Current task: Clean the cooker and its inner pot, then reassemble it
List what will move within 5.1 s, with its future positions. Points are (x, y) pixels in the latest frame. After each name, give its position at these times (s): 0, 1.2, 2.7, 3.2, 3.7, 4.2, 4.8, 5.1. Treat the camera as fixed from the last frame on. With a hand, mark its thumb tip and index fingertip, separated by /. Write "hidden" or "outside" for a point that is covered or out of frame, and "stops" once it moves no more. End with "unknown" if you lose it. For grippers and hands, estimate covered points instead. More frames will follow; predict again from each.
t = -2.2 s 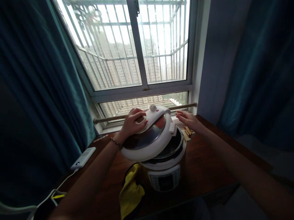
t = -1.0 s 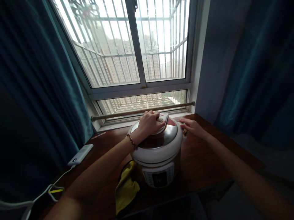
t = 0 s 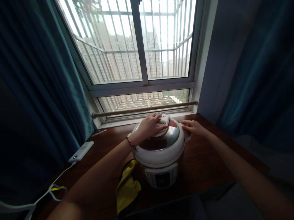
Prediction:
left hand: (167, 127)/(163, 119) (159, 126)/(158, 118) (158, 127)/(158, 119) (161, 126)/(156, 119) stops
right hand: (182, 128)/(178, 124) (184, 129)/(179, 124) (189, 125)/(185, 124) (189, 126)/(186, 124) (189, 126)/(186, 124) (188, 125)/(185, 124) (186, 124)/(182, 123) (184, 126)/(181, 126)

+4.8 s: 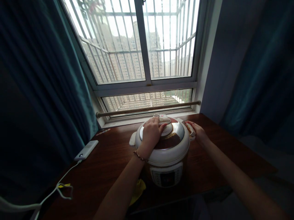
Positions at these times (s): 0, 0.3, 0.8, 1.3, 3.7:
white and brown cooker lid: (163, 136) (163, 136) (163, 137) (163, 136) (175, 122)
electric pressure cooker body: (164, 170) (164, 170) (164, 170) (164, 170) (179, 145)
left hand: (167, 124)/(160, 117) (166, 124)/(160, 117) (166, 124)/(159, 117) (155, 120)/(152, 113) (149, 127)/(150, 125)
right hand: (190, 123)/(186, 123) (189, 125)/(186, 125) (187, 125)/(186, 126) (188, 126)/(186, 126) (195, 107)/(188, 112)

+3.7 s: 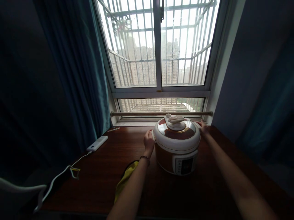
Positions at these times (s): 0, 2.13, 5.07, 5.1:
white and brown cooker lid: (177, 131) (201, 130) (214, 131) (214, 131)
electric pressure cooker body: (177, 156) (200, 154) (211, 153) (211, 153)
yellow cloth with black trim: (125, 180) (125, 180) (135, 175) (139, 181)
left hand: (150, 131)/(153, 130) (174, 127)/(176, 125) (140, 175)/(139, 176) (143, 179)/(141, 181)
right hand: (202, 118)/(194, 122) (226, 123)/(219, 124) outside outside

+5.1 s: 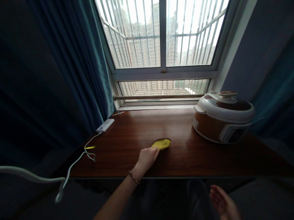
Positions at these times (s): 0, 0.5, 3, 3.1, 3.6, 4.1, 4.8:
yellow cloth with black trim: (160, 145) (156, 156) (233, 159) stops
left hand: (157, 149)/(155, 151) (136, 171)/(143, 163) unknown
right hand: (216, 189)/(210, 190) (162, 155)/(163, 152) (217, 155)/(226, 152) (209, 152)/(217, 148) (163, 135)/(162, 128) (165, 134)/(158, 132) (164, 135)/(159, 133)

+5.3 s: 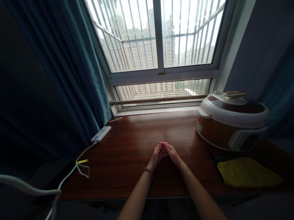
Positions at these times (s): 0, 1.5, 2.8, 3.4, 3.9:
yellow cloth with black trim: (247, 172) (247, 172) (186, 169) (192, 160) (191, 165)
left hand: (161, 144)/(168, 143) (159, 144)/(157, 154) (173, 181)/(170, 173) (173, 161)/(173, 161) (171, 166)/(169, 159)
right hand: (165, 145)/(159, 143) (210, 164)/(213, 156) (202, 157)/(202, 152) (212, 155)/(212, 157) (214, 160)/(215, 161)

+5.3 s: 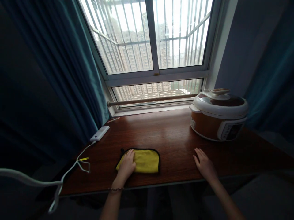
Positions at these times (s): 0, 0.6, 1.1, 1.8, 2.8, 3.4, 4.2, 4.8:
white and brown cooker lid: (220, 103) (220, 103) (220, 103) (220, 103) (220, 103) (220, 103) (215, 103) (195, 106)
electric pressure cooker body: (216, 123) (216, 123) (216, 123) (216, 123) (216, 123) (216, 123) (210, 123) (193, 128)
yellow cloth with black trim: (140, 161) (125, 162) (101, 167) (106, 160) (116, 151) stops
left hand: (133, 161)/(136, 151) (151, 157)/(146, 150) (126, 158)/(123, 152) (127, 160)/(127, 153) (125, 158)/(126, 153) (189, 102)/(186, 100) (191, 98)/(191, 99) (176, 99)/(177, 100)
right hand: (195, 156)/(194, 149) (195, 157)/(194, 151) (195, 157)/(193, 150) (194, 157)/(193, 150) (256, 83)/(254, 82) (239, 96)/(235, 95) (243, 101)/(241, 101) (222, 109)/(225, 108)

